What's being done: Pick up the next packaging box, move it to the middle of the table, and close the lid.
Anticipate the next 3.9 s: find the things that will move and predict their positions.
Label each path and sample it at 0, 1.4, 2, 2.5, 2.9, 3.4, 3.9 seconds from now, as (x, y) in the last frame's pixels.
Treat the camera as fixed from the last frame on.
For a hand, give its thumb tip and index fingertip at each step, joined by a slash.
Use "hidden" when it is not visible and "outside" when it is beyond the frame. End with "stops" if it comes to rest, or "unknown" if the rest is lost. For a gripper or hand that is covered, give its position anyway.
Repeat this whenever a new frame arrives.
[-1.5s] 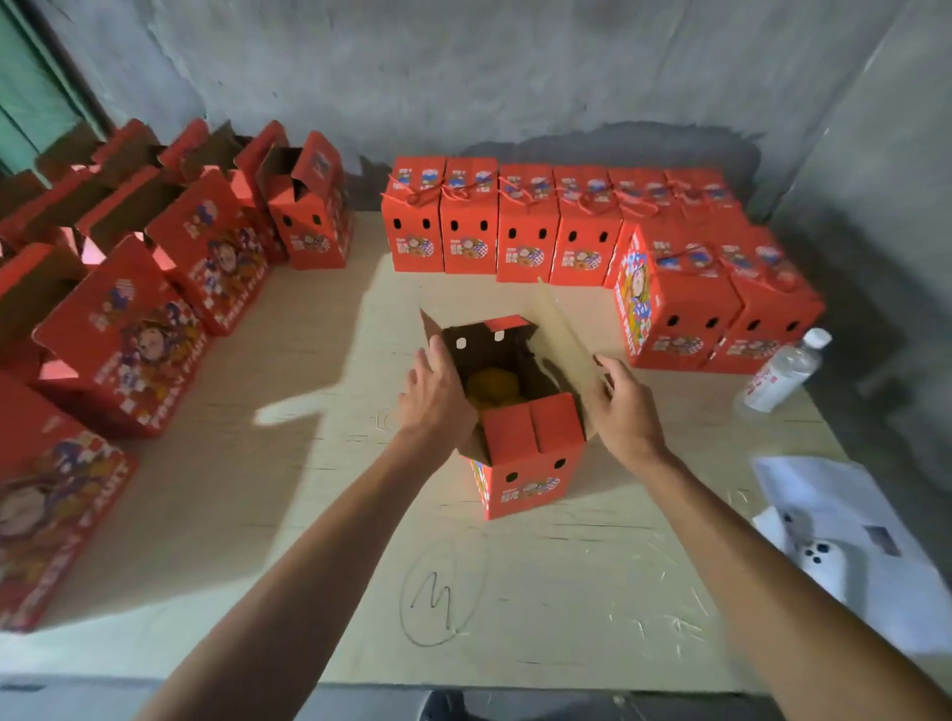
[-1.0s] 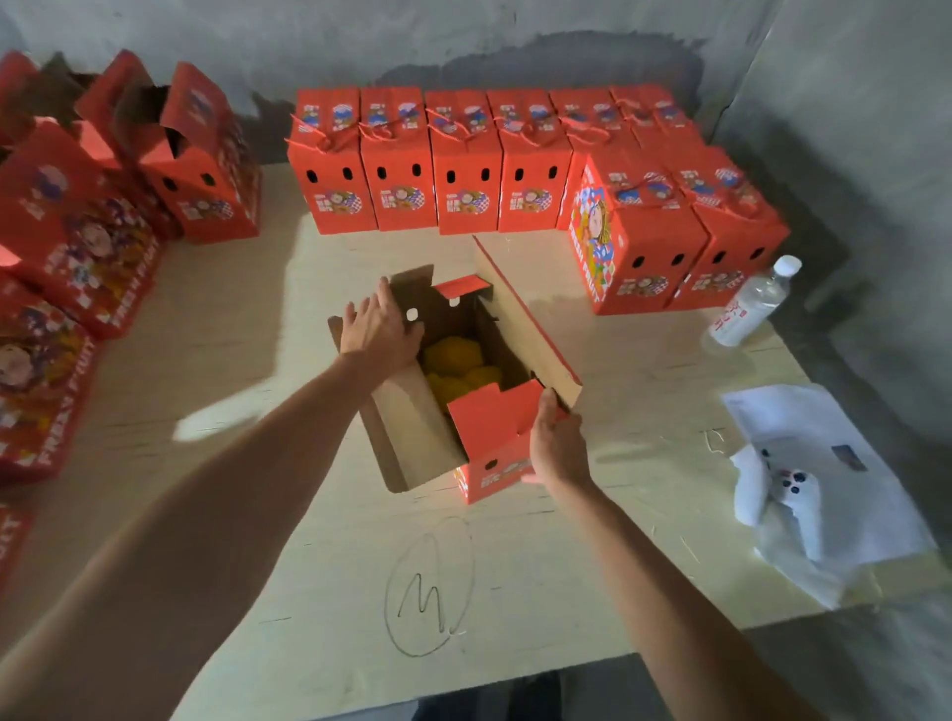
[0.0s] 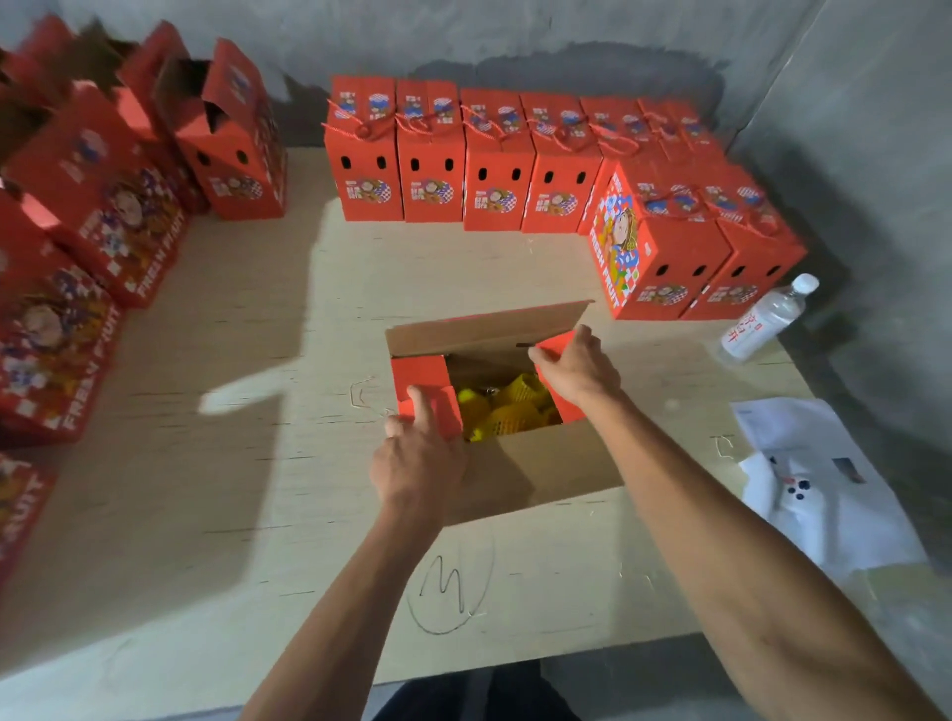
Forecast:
red fruit gift box: (498, 413) (512, 413) (515, 413) (518, 415) (504, 415) stops
left hand: (452, 423)/(412, 390) (449, 381)/(388, 333) (484, 398)/(429, 380) (480, 394)/(429, 376) (482, 395)/(428, 379) (408, 402)/(317, 394) (450, 424)/(453, 408)
right hand: (534, 348)/(580, 337) (560, 364)/(595, 304) (534, 386)/(567, 342) (585, 310)/(609, 342) (537, 367)/(534, 331) stops

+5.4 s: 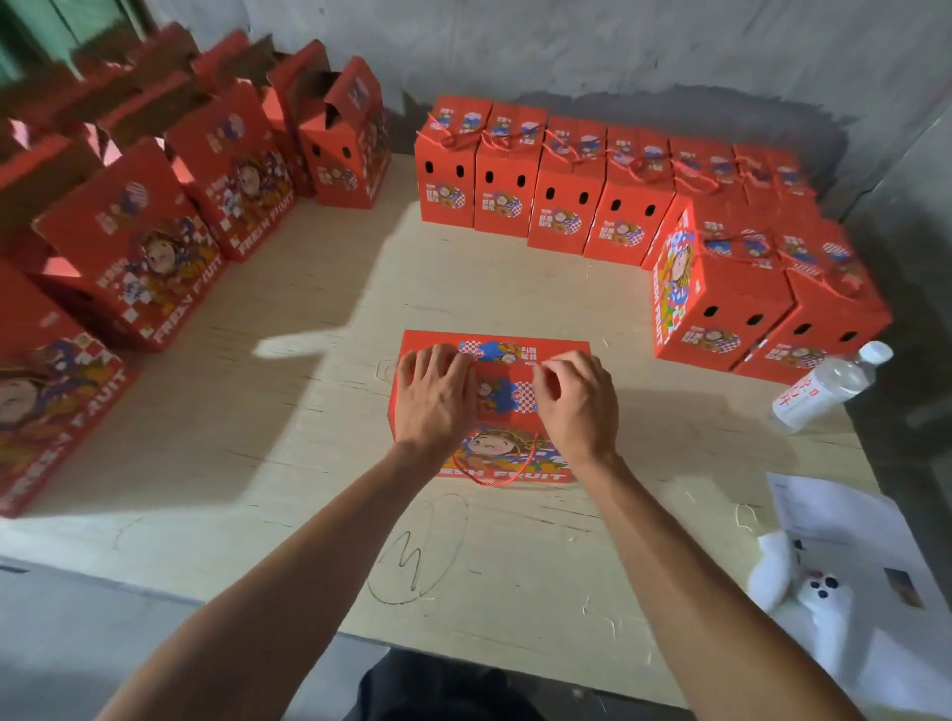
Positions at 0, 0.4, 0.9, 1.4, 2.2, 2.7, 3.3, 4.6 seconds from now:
red fruit gift box: (498, 404) (494, 407) (496, 404) (495, 403) (491, 419) (491, 426) (491, 440) (640, 283)
left hand: (466, 370)/(463, 369) (465, 369)/(461, 378) (476, 365)/(466, 333) (478, 368)/(472, 334) (457, 351)/(443, 372) (481, 337)/(460, 360) (492, 255)/(505, 285) (647, 238)/(653, 202)
right hand: (542, 368)/(550, 373) (545, 363)/(550, 381) (536, 368)/(535, 338) (513, 356)/(539, 336) (540, 376)/(543, 423) (498, 366)/(505, 370) (476, 301)/(465, 330) (669, 161)/(668, 171)

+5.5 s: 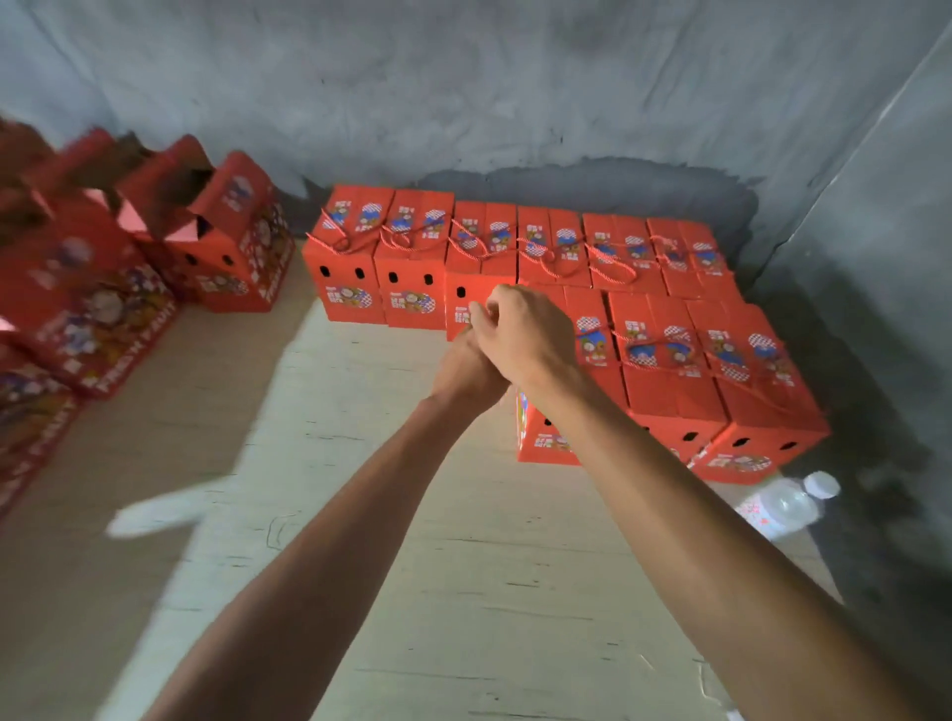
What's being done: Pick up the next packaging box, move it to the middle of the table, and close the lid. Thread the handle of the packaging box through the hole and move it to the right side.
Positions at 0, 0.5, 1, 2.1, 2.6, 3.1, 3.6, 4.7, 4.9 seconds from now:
red fruit gift box: (234, 238) (234, 238) (234, 238) (221, 247) (148, 319) (280, 502) (414, 581) (407, 550) (389, 564)
left hand: (504, 351)/(503, 340) (45, 393)/(66, 364) outside (157, 223)/(171, 217) (48, 314)/(65, 288) (190, 495)/(215, 493) (352, 619)/(343, 549) (339, 501)/(333, 472) (307, 579)/(275, 566)
right hand: (476, 300)/(494, 316) (29, 360)/(47, 343) outside (232, 211)/(238, 228) (169, 300)/(161, 342) (321, 510)/(307, 540) (505, 589)/(496, 619) (514, 547)/(532, 562) (472, 491)/(501, 506)

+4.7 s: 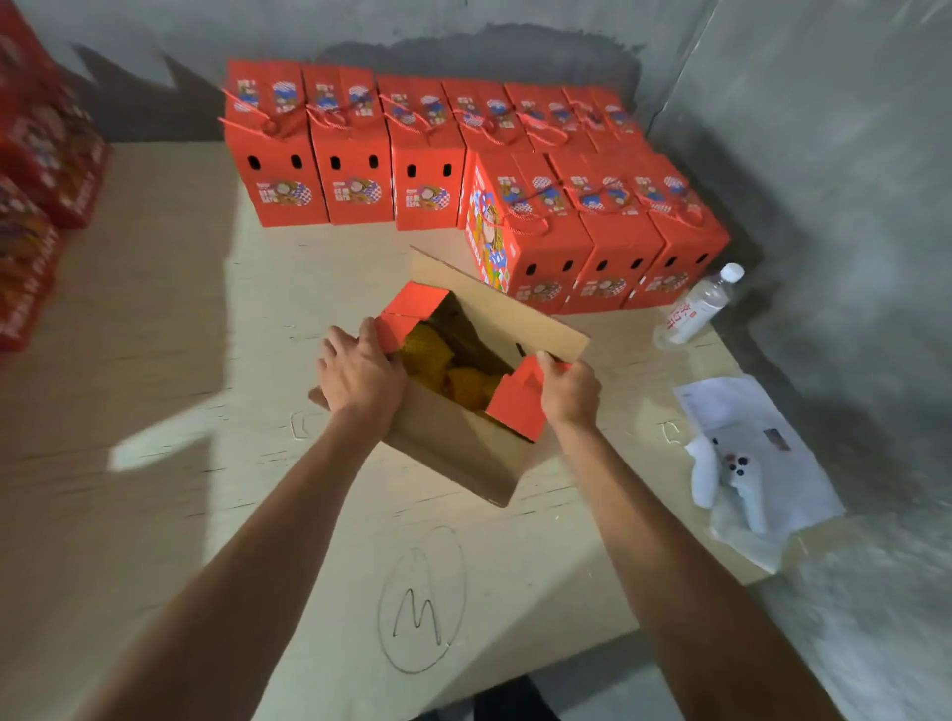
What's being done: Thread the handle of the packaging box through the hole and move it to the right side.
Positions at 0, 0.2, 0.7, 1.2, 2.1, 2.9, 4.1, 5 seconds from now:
red fruit gift box: (458, 379) (450, 390) (451, 394) (445, 394) (449, 404) (460, 399) (454, 408) (451, 403)
left hand: (387, 353)/(368, 334) (383, 418)/(349, 417) (445, 410)/(449, 372) (343, 379)/(322, 361) (430, 387)/(367, 350) (416, 377)/(382, 347) (374, 377)/(386, 403) (353, 411)/(374, 395)
right hand: (545, 352)/(554, 368) (499, 320)/(521, 332) (439, 350)/(443, 312) (504, 321)/(515, 302) (488, 368)/(490, 335) (522, 306)/(518, 326) (508, 350)/(501, 318) (540, 389)/(523, 376)

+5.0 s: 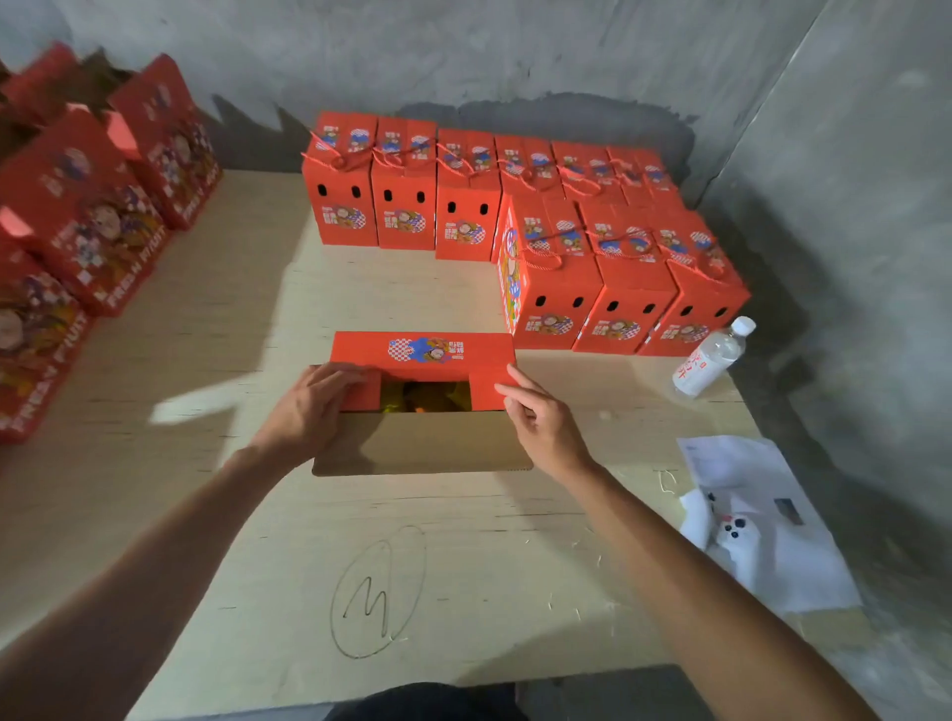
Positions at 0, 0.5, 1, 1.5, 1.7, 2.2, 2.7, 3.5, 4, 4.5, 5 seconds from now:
left hand: (340, 391)/(362, 383) (363, 400)/(348, 358) (381, 364)/(375, 345) (373, 361)/(373, 361) (376, 359)/(370, 368) (383, 360)/(373, 372) (390, 348)/(372, 323) (406, 357)/(389, 370) (407, 353)/(397, 342) (424, 357)/(399, 325) (399, 323)/(384, 317)
right hand: (514, 402)/(501, 389) (492, 399)/(505, 371) (466, 359)/(468, 351) (465, 356)/(473, 357) (467, 351)/(481, 366) (468, 360)/(478, 371) (466, 344)/(471, 336) (465, 346)/(472, 363) (460, 344)/(468, 353) (447, 338)/(469, 340) (490, 360)/(513, 387)

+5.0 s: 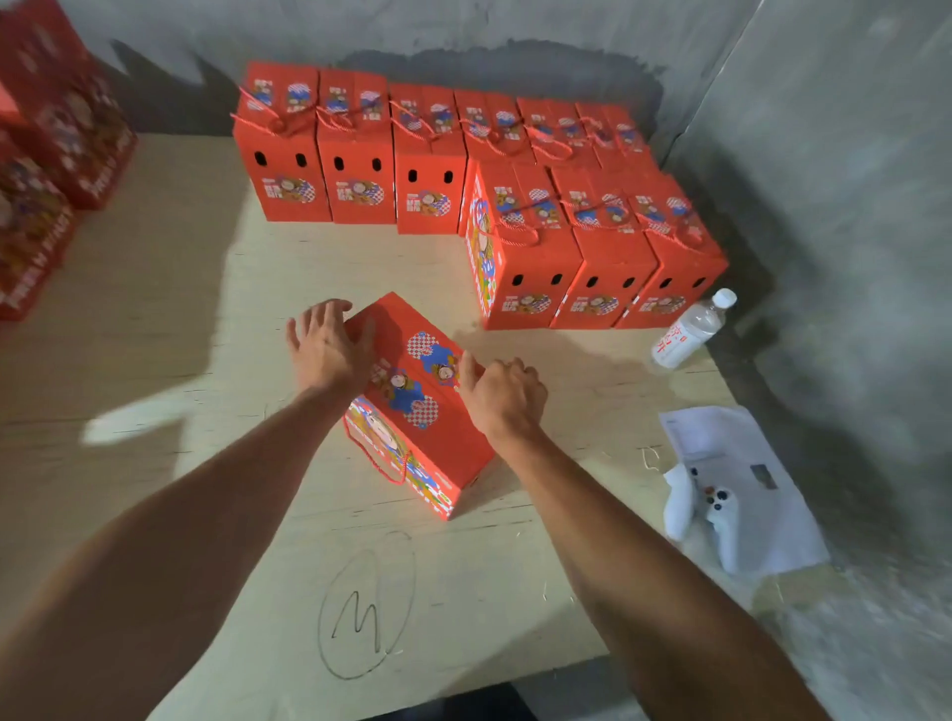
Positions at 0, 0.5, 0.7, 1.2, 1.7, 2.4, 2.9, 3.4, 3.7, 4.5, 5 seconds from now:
red fruit gift box: (416, 401) (404, 417) (402, 420) (402, 420) (403, 425) (395, 445) (391, 446) (398, 391) (395, 310) (445, 212) (449, 210)
left hand: (367, 318)/(349, 311) (393, 312)/(367, 342) (401, 361)/(379, 378) (403, 425)/(379, 414) (405, 417)/(344, 408) (353, 358)/(366, 393) (336, 418)/(352, 382) (368, 369)/(381, 344) (367, 300)/(378, 279) (432, 223)/(439, 210) (443, 216)/(447, 207)
right hand: (472, 354)/(497, 379) (460, 394)/(468, 453) (458, 398)/(470, 446) (461, 394)/(448, 445) (456, 406)/(452, 408) (372, 389)/(370, 411) (368, 376)/(377, 425) (365, 201)/(377, 244) (354, 126)/(357, 174) (441, 114)/(432, 144) (454, 126)/(456, 142)

